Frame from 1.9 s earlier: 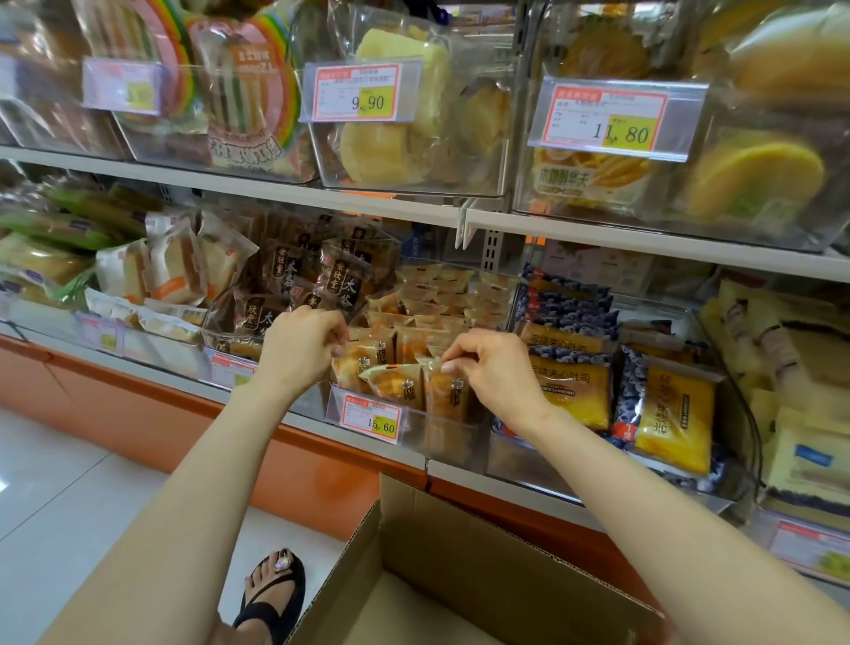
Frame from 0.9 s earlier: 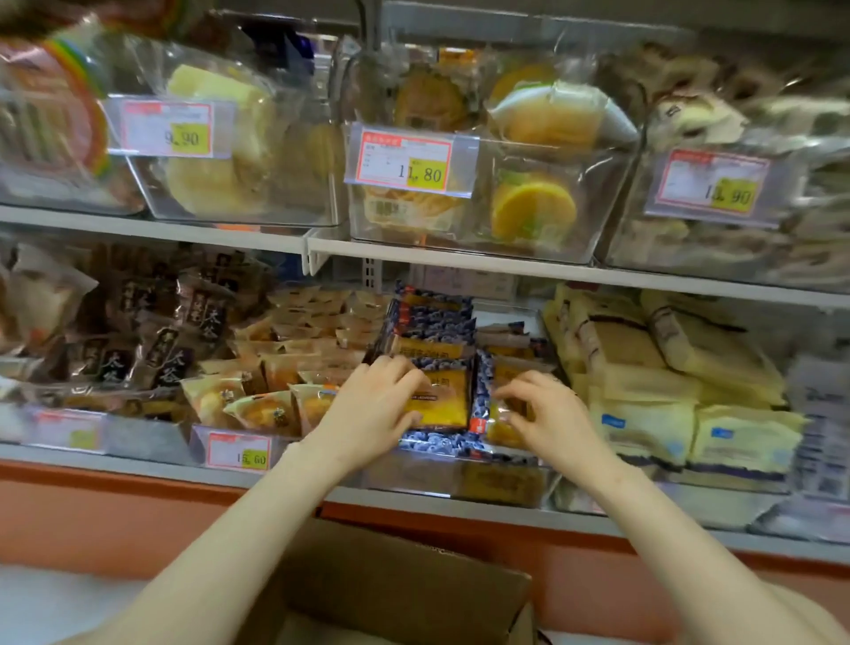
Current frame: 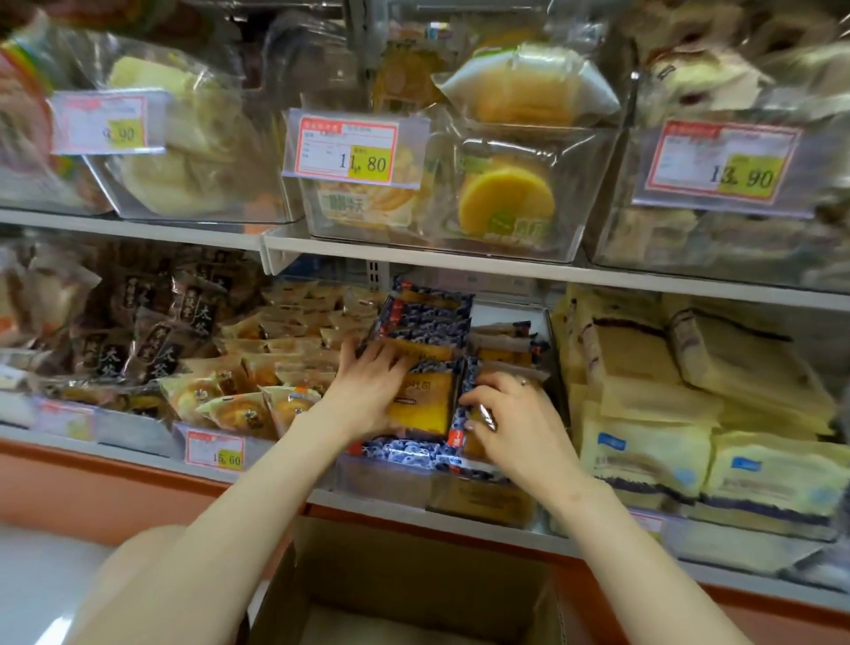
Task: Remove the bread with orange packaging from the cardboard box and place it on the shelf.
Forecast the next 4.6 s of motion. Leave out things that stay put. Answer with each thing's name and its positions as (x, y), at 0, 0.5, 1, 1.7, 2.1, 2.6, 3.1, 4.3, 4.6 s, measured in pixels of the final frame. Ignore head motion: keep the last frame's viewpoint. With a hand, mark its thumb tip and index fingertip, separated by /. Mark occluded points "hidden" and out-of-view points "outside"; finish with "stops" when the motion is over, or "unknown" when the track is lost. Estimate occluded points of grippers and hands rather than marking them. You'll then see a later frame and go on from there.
blueberry toast packet: (494, 406) (487, 421) (495, 420) (488, 391) (494, 385) (488, 374) (494, 377) (507, 394) (506, 395)
blueberry toast packet: (414, 399) (402, 393) (392, 393) (408, 413) (405, 414) (406, 408) (408, 413) (401, 427) (401, 427)
left hand: (394, 442)/(403, 361) (414, 436)/(424, 364) (430, 441)/(426, 410) (405, 459)/(418, 386) (431, 443)/(434, 395) (436, 444)/(449, 398) (452, 432)/(459, 386) (480, 402)/(497, 347) (479, 403)/(499, 351)
right hand: (463, 409)/(455, 385) (468, 389)/(462, 358) (517, 369)/(514, 363) (443, 406)/(454, 417) (509, 388)/(530, 349) (482, 370)/(497, 334) (482, 379)/(486, 352) (510, 336)/(501, 320) (493, 336)/(496, 318)

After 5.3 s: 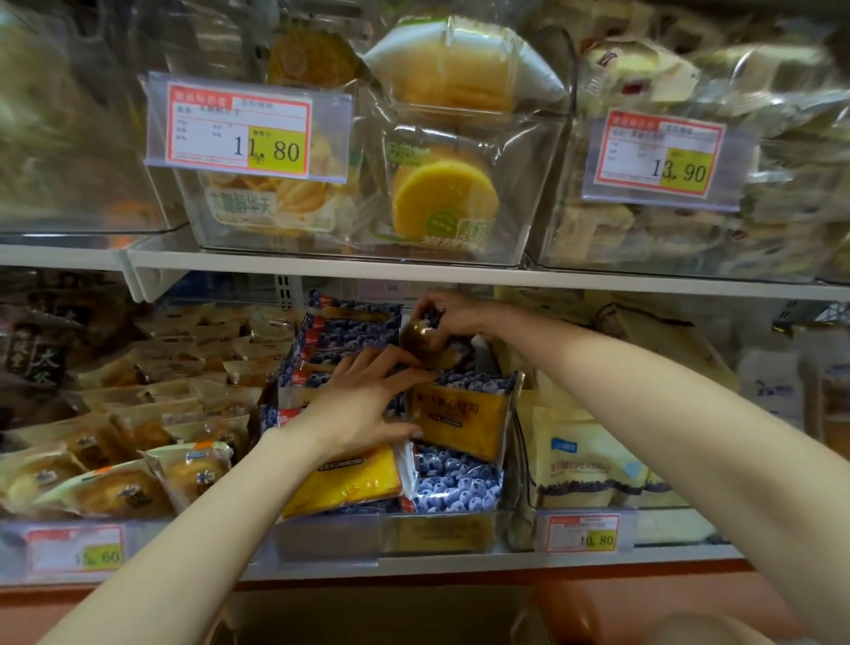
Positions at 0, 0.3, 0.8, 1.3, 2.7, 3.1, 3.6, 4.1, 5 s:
blueberry toast packet: (460, 416) (460, 416) (455, 414) (454, 414) (427, 347) (427, 347) hidden hidden hidden
blueberry toast packet: (341, 473) (341, 473) (341, 473) (341, 473) (372, 460) (409, 427) (441, 367) (430, 347) (430, 347)
blueberry toast packet: hidden hidden hidden hidden hidden (331, 418) (354, 421) (381, 419) (447, 378)
blueberry toast packet: (438, 343) (442, 333) (434, 331) (437, 305) stops
left hand: (425, 427)/(439, 366) (425, 426)/(440, 366) (426, 426)/(442, 366) (416, 427)/(389, 368) (361, 482)/(352, 382) (351, 475)/(324, 376) (314, 503)/(316, 405) (348, 470)/(348, 395) (379, 458)/(388, 406)
right hand: (432, 342)/(413, 321) (435, 320)/(416, 315) (439, 328)/(402, 311) (444, 392)/(438, 362) (376, 481)/(352, 427) (418, 440)/(387, 407) (459, 357)/(425, 355) (390, 420)/(381, 387) (464, 382)/(444, 378)

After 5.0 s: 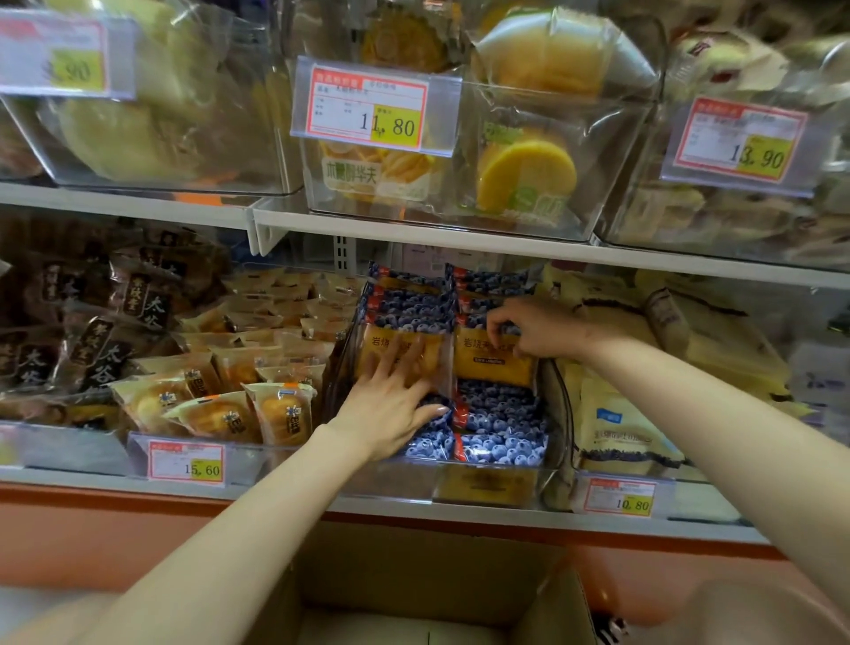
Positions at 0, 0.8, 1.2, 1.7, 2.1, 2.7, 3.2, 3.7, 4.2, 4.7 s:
pale yellow sliced bread bag: (711, 332) (711, 332) (711, 332) (711, 332) (711, 332) (711, 332) (711, 332) (685, 320) (699, 326) (675, 326)
left hand: (446, 407)/(443, 370) (455, 392)/(440, 346) (443, 337)/(430, 290) (437, 318)/(430, 295) (432, 301)/(422, 278) (446, 310)/(428, 276) (600, 385)/(582, 329) (634, 389)/(638, 343) (649, 351)/(613, 321) (687, 369)/(633, 323)
right hand: (513, 354)/(497, 348) (488, 385)/(456, 336) (461, 343)/(465, 294) (460, 346)/(468, 301) (458, 346)/(468, 300) (468, 363)/(469, 313) (634, 344)/(638, 310) (728, 377)/(715, 320) (760, 378)/(751, 332) (730, 379)/(708, 327)

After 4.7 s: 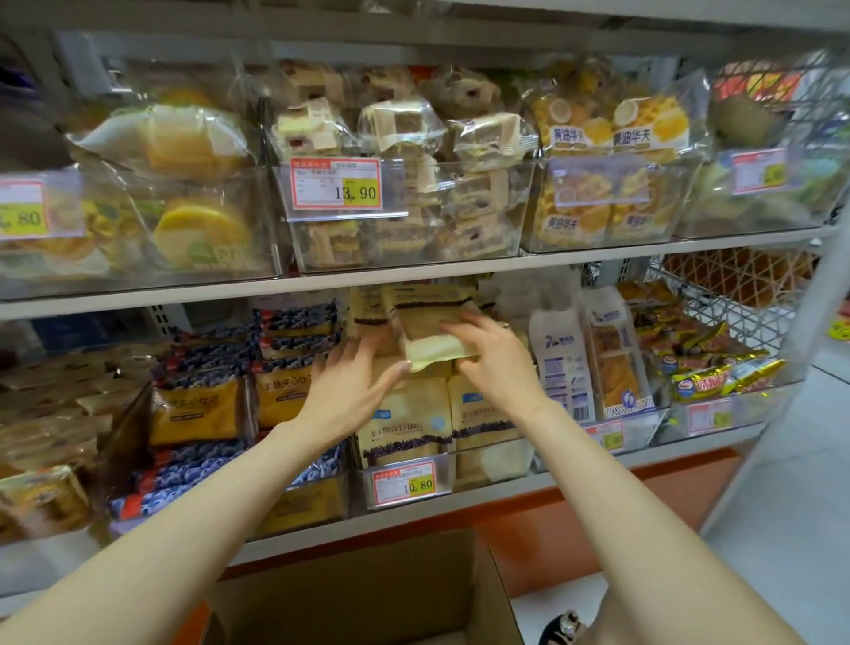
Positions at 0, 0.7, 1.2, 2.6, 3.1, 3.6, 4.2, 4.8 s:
pale yellow sliced bread bag: (433, 323) (553, 326) (480, 324) (465, 321) (465, 321) (465, 321) (473, 324) (466, 325)
left hand: (411, 359)/(385, 329) (454, 343)/(448, 327) (435, 374)/(419, 332) (380, 418)/(337, 389) (375, 410)/(334, 398) (357, 408)/(349, 415) (371, 378)/(354, 378) (375, 383)/(368, 356)
right hand: (465, 357)/(441, 319) (594, 372)/(568, 330) (517, 355)/(492, 328) (436, 395)/(456, 377) (434, 413)/(457, 397) (450, 383)/(457, 389) (482, 352)/(497, 326) (394, 380)/(395, 349)

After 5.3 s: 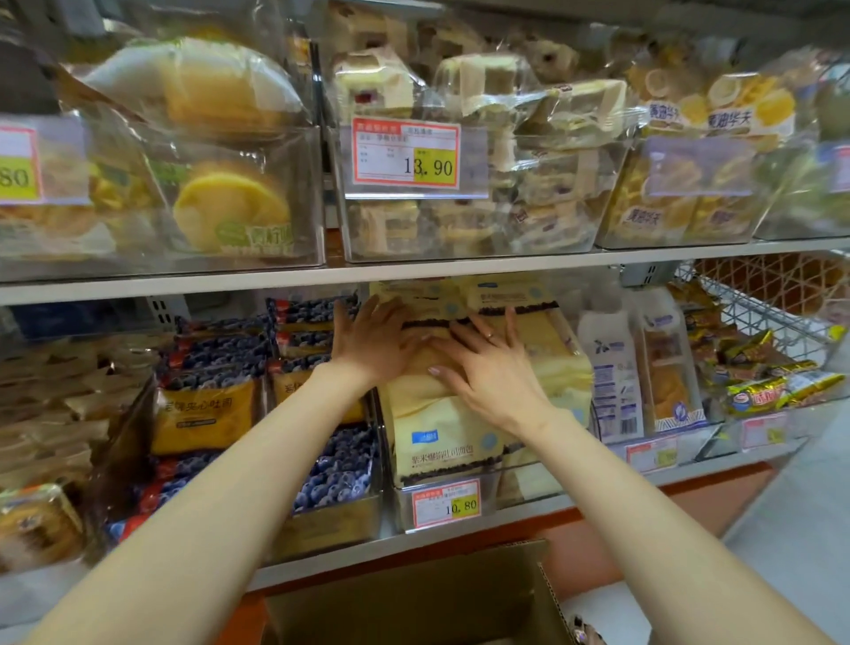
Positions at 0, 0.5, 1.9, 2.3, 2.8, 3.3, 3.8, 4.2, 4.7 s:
pale yellow sliced bread bag: (526, 326) (525, 327) (554, 320) stops
white and clear bread packet: (611, 372) (611, 372) (782, 376) (812, 370) (795, 379) (747, 360) (731, 377) (691, 387) (677, 385)
white and clear bread packet: (665, 362) (665, 362) (665, 362) (665, 362) (665, 362) (665, 362) (665, 362) (660, 343) (656, 348)
left hand: (427, 328)/(414, 299) (416, 337)/(380, 306) (674, 295)/(679, 290) (764, 284)/(756, 285) (712, 380)/(651, 330) (674, 333)/(612, 297) (641, 355)/(613, 272) (615, 395)/(616, 341) (612, 415)/(624, 369)
right hand: (432, 365)/(432, 346) (461, 358)/(457, 336) (632, 388)/(693, 337) (660, 372)/(712, 331) (703, 368)/(695, 355) (656, 399)/(676, 346) (653, 378)/(678, 320) (661, 388)/(655, 346) (645, 391)/(676, 338)

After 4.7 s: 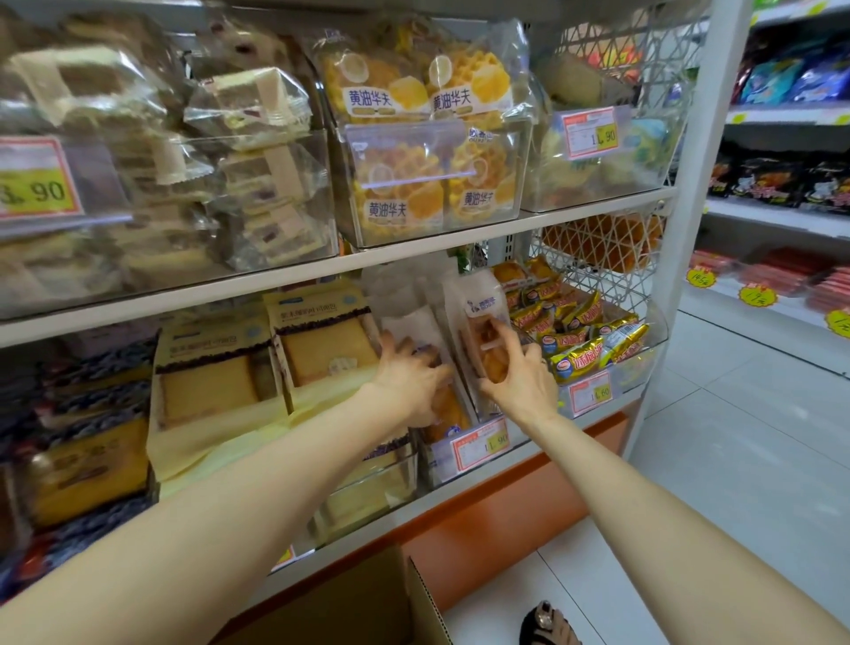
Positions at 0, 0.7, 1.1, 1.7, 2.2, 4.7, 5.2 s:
white and clear bread packet: (481, 332) (485, 330) (484, 337) (485, 352) (486, 353) (475, 346) (479, 344)
left hand: (439, 412)/(451, 360) (436, 308)/(427, 304) (436, 298)/(430, 304) (432, 297)/(435, 301) (439, 306)/(436, 304) unknown
right hand: (477, 378)/(497, 319) (485, 377)/(520, 332) (481, 390)/(502, 405) (484, 359)/(497, 355) (475, 364)/(487, 323) (472, 353)/(476, 314) (470, 356)/(476, 317)

